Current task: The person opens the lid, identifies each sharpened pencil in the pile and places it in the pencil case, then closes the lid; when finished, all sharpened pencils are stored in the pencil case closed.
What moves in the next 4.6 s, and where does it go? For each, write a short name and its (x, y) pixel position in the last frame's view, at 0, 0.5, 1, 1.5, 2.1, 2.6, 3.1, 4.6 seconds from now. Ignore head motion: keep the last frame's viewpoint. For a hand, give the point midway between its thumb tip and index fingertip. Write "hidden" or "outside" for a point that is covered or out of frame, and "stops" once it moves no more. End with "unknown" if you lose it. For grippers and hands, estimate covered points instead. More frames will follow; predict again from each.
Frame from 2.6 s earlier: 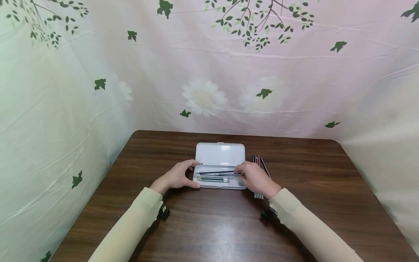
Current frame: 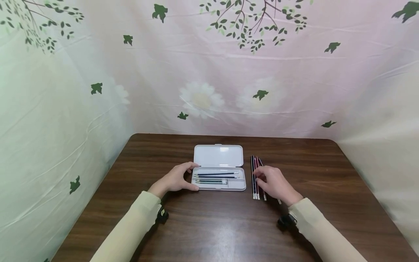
red pencil: (256, 178) (256, 177) (258, 178) (257, 176) (259, 175) (260, 173) (252, 171) (217, 172)
right hand: (260, 178) (260, 178) (260, 179) (261, 179) (265, 181) (266, 179) (258, 176) (223, 172)

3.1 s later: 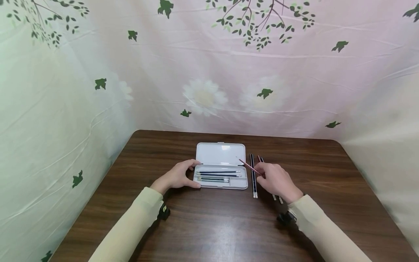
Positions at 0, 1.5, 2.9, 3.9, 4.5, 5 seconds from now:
red pencil: (255, 170) (220, 171) (221, 171) (221, 171) (221, 171) hidden
right hand: (261, 175) (226, 170) (247, 164) (250, 156) (249, 161) (248, 172)

